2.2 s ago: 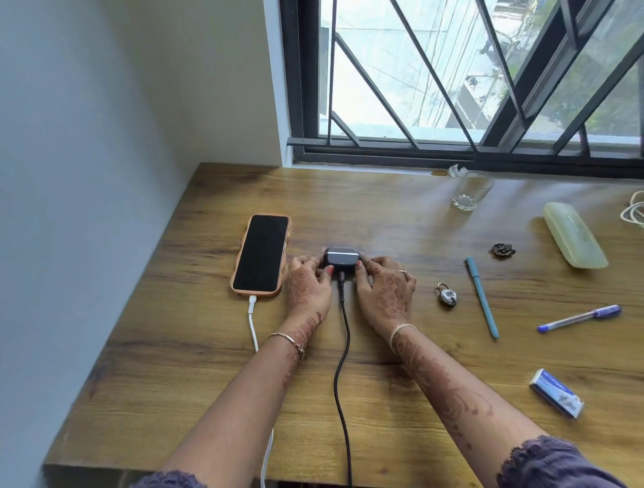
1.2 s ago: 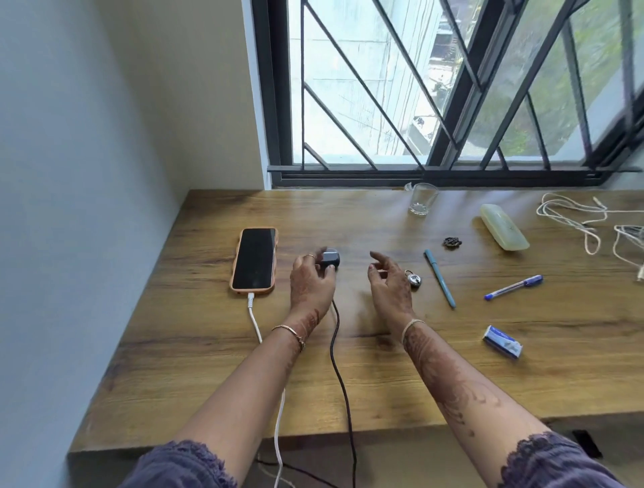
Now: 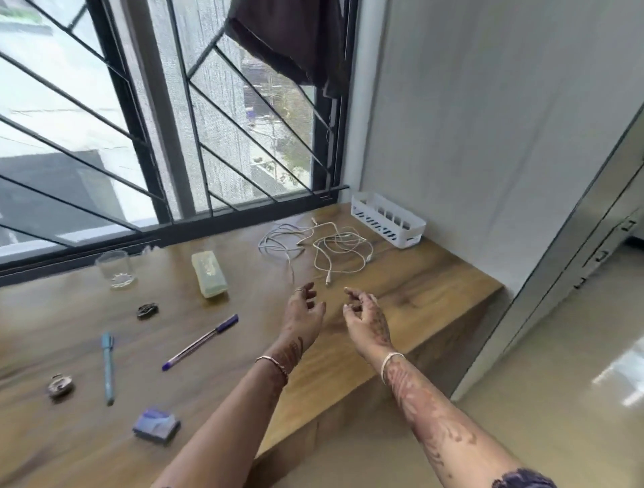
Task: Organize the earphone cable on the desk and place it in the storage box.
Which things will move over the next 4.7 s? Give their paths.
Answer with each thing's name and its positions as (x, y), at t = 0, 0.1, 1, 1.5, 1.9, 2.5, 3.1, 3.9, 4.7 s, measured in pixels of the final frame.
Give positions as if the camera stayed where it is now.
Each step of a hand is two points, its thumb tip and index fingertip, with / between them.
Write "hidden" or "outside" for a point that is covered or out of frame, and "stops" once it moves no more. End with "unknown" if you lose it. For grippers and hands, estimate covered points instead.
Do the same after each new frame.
white cable: (332, 247) (332, 247) (332, 227) (337, 207) (330, 210) (332, 204) (319, 189) (321, 172) (316, 164)
left hand: (323, 304)/(312, 286) (329, 293)/(317, 278) (329, 237)/(339, 235) (326, 191)/(333, 191) (314, 201)/(318, 198) (320, 195)/(334, 200) (296, 169)/(307, 170) (306, 161)/(320, 172) (289, 148)/(300, 149)
right hand: (346, 304)/(343, 287) (350, 293)/(347, 274) (336, 236)/(321, 223) (328, 223)/(322, 224) (330, 221)/(334, 229) (322, 192)/(325, 198) (319, 200)/(322, 209) (311, 161)/(314, 166) (317, 171)/(314, 172)

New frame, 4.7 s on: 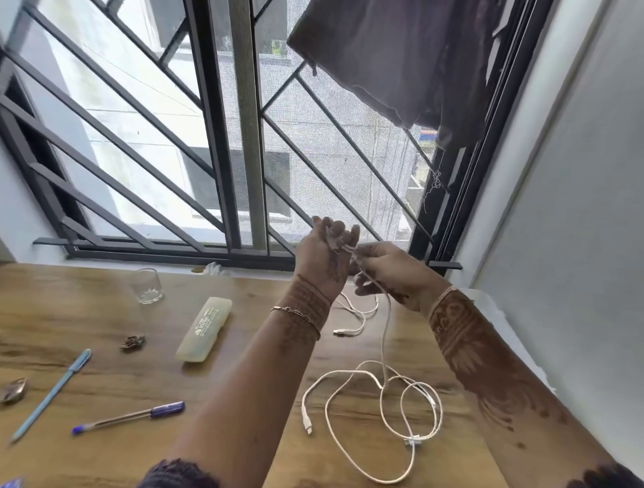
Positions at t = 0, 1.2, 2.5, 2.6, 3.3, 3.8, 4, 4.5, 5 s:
white cable: (347, 252) (328, 271) (332, 294) (336, 299) (358, 317) (351, 320) (351, 319) (346, 317) (343, 318)
left hand: (323, 216)/(330, 223) (312, 227)/(335, 235) (321, 259)/(337, 274) (327, 265)/(339, 284) (353, 280)/(360, 307) (353, 287)/(347, 294) (356, 292)/(347, 294) (355, 286)/(340, 301) (346, 285)/(340, 308)
right hand: (353, 259)/(343, 260) (338, 294)/(335, 316) (342, 317)/(334, 316) (344, 314)/(340, 315) (355, 281)/(351, 292) (349, 286)/(362, 289) (351, 287)/(355, 298) (346, 328)/(348, 305) (337, 313)/(345, 293)

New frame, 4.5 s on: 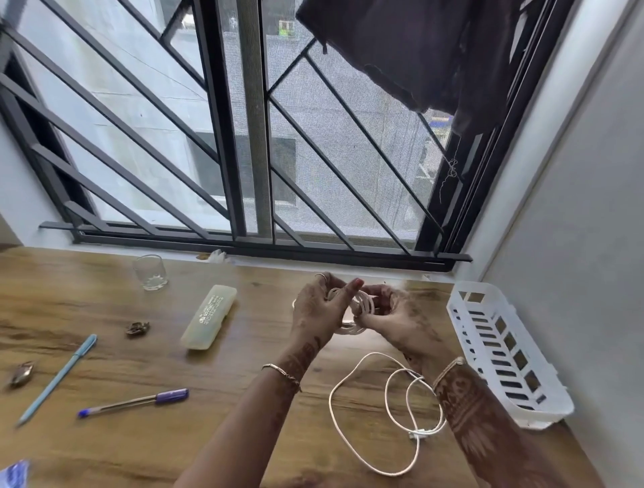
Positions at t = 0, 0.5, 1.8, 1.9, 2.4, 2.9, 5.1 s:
white cable: (353, 309) (349, 310) (352, 315) (352, 317) (367, 318) (416, 323) (453, 312)
white slotted plastic basket: (507, 353) (507, 353) (507, 353) (507, 353) (507, 353) (507, 353) (478, 351)
left hand: (363, 278)/(346, 293) (354, 277)/(347, 300) (350, 293)/(351, 294) (350, 294)/(351, 295) (370, 295)/(363, 298) (414, 298)/(403, 306) (457, 340)/(439, 334)
right hand: (353, 321)/(355, 296) (344, 305)/(352, 285) (365, 292)/(357, 305) (357, 296)/(347, 312) (366, 321)/(373, 305) (424, 303)/(421, 302) (463, 287)/(465, 297)

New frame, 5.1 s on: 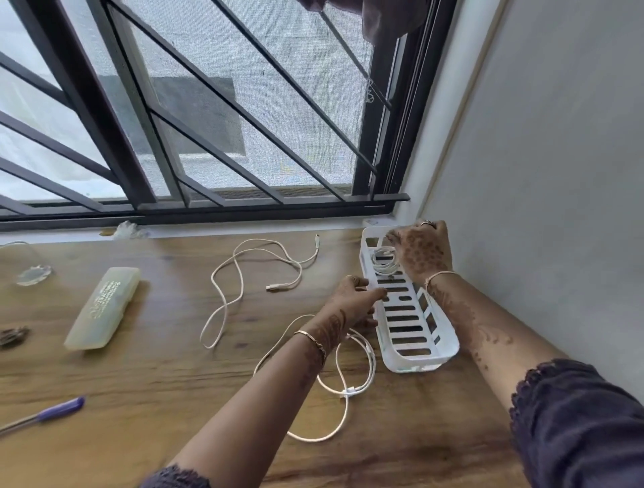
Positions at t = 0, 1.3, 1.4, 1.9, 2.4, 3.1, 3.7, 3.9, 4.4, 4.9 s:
white cable: (337, 380) (317, 362) (320, 356) (310, 320) (297, 305) (290, 301) (286, 307) (284, 306) (287, 317) (282, 301)
left hand: (387, 290)/(372, 284) (290, 357)/(287, 344) (298, 349)/(295, 339) (302, 317)/(300, 329) (269, 289)/(270, 309) (253, 247)/(250, 269) (254, 231)/(260, 249) (256, 228)/(262, 249) (248, 225)/(259, 215) (266, 260)/(277, 260)
right hand: (395, 232)/(398, 241) (333, 323)/(331, 322) (332, 309)/(325, 309) (314, 285)/(306, 270) (318, 243)/(316, 246) (308, 220)/(345, 250) (289, 215)/(296, 235) (289, 215)/(298, 231) (254, 278)/(253, 285) (265, 247)/(262, 249)

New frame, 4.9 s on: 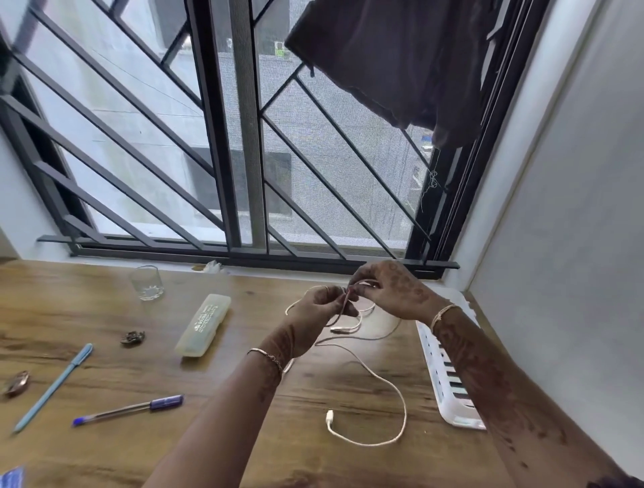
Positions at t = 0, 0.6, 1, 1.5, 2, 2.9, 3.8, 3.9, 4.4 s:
white cable: (352, 337) (353, 343) (343, 307) (351, 307) (337, 288) (346, 288) (336, 285) (339, 290) (341, 290)
left hand: (346, 299)/(356, 300) (334, 261)/(344, 273) (337, 263)/(348, 273) (342, 282)/(355, 301) (321, 251)/(339, 254) (338, 283)/(359, 293) (332, 264)/(346, 271) (338, 271)/(352, 285) (331, 261)/(347, 292)
right hand: (350, 287)/(347, 288) (351, 289)/(344, 292) (334, 320)/(337, 330) (352, 267)/(354, 281) (341, 287)/(337, 303) (349, 263)/(352, 281) (335, 298)/(333, 314) (335, 297)/(337, 314) (345, 267)/(354, 278)

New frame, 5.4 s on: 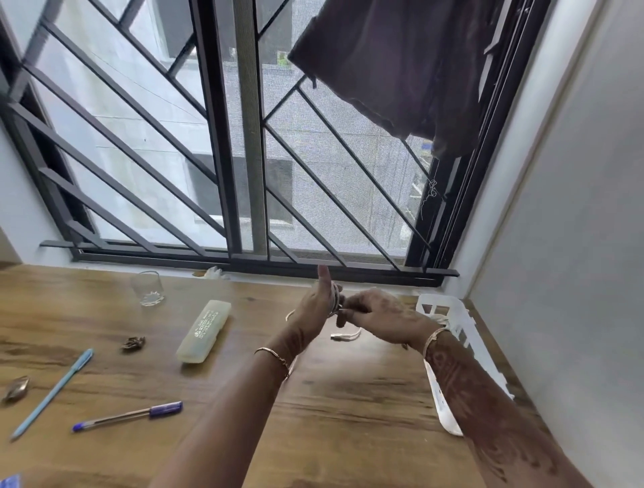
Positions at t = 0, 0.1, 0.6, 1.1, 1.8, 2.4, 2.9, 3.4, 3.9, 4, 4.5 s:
white cable: (335, 300) (337, 306) (339, 311) (332, 309) (332, 315) (337, 315) (339, 317) (338, 318) (337, 317) (338, 317) (339, 323)
left hand: (325, 262)/(343, 310) (326, 264)/(345, 321) (338, 282)/(338, 304) (329, 283)/(340, 300) (327, 292)/(329, 301) (335, 294)/(335, 307) (334, 299)/(338, 309) (333, 308)/(333, 308) (332, 306)/(334, 310) (334, 307)/(334, 311) (340, 321)/(336, 315)
right hand: (337, 310)/(338, 326) (339, 305)/(343, 317) (352, 288)/(345, 291) (342, 306)/(332, 308) (336, 312)/(333, 313) (346, 308)/(350, 300) (348, 312)/(358, 305) (346, 315)/(355, 307) (346, 312)/(357, 306) (347, 313)/(359, 308) (349, 318)/(362, 317)

